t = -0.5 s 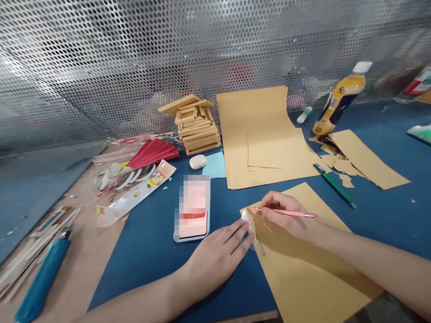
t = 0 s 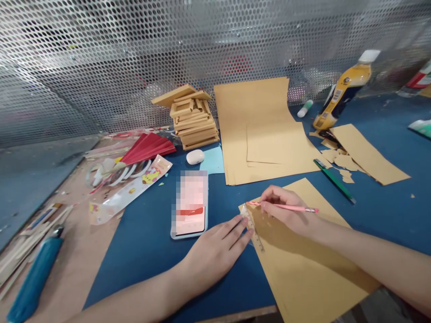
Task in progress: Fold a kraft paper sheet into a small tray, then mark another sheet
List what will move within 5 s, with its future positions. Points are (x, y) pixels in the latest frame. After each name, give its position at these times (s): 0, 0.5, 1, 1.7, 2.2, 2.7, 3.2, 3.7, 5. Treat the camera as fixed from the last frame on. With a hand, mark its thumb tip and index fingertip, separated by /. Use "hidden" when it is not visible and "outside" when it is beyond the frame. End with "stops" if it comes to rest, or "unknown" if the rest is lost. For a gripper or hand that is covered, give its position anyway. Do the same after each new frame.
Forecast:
pink pencil: (283, 206) (282, 207) (282, 209) (282, 209) (283, 209) (287, 211) (298, 221) (295, 213) (273, 186)
clear plastic ruler: (253, 228) (253, 228) (252, 228) (253, 228) (253, 227) (253, 228) (254, 229) (254, 229) (259, 257)
kraft paper sheet: (306, 249) (306, 249) (306, 249) (306, 249) (306, 249) (306, 249) (306, 249) (306, 249) (292, 230)
left hand: (238, 242)/(252, 232) (237, 241)/(251, 232) (237, 242)/(252, 231) (236, 242)/(252, 231) (237, 243)/(252, 232) (237, 242)/(252, 231) (238, 242)/(252, 231) (238, 242)/(252, 231) (245, 280)/(261, 258)
right hand: (261, 202)/(263, 206) (260, 202)/(263, 206) (260, 205)/(264, 209) (259, 204)/(265, 209) (260, 205)/(266, 209) (263, 210)/(270, 213) (276, 235)/(283, 231) (280, 229)/(282, 227) (260, 176)/(259, 178)

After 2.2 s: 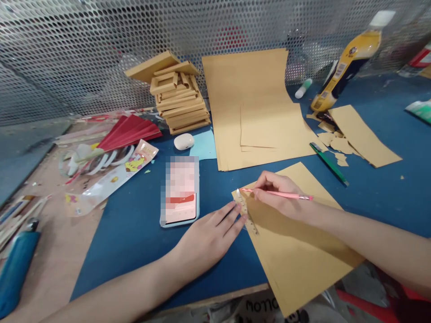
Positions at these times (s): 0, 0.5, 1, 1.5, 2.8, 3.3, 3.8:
pink pencil: (277, 194) (281, 196) (292, 205) (290, 197) (268, 171) (294, 196) (289, 200)
clear plastic ruler: (246, 213) (247, 213) (247, 214) (247, 214) (252, 242) (252, 241) (251, 231)
kraft paper sheet: (298, 233) (298, 233) (298, 233) (298, 233) (285, 214) stops
left hand: (229, 228)/(245, 217) (230, 228)/(245, 217) (230, 228)/(245, 217) (231, 228)/(245, 217) (237, 265)/(253, 243) (235, 256)/(252, 244) (235, 252)/(250, 240)
right hand: (253, 191)/(260, 194) (257, 195)/(264, 198) (269, 219)/(276, 215) (274, 214)/(276, 212) (254, 160)/(253, 162) (261, 194)/(268, 192) (257, 201)/(271, 203)

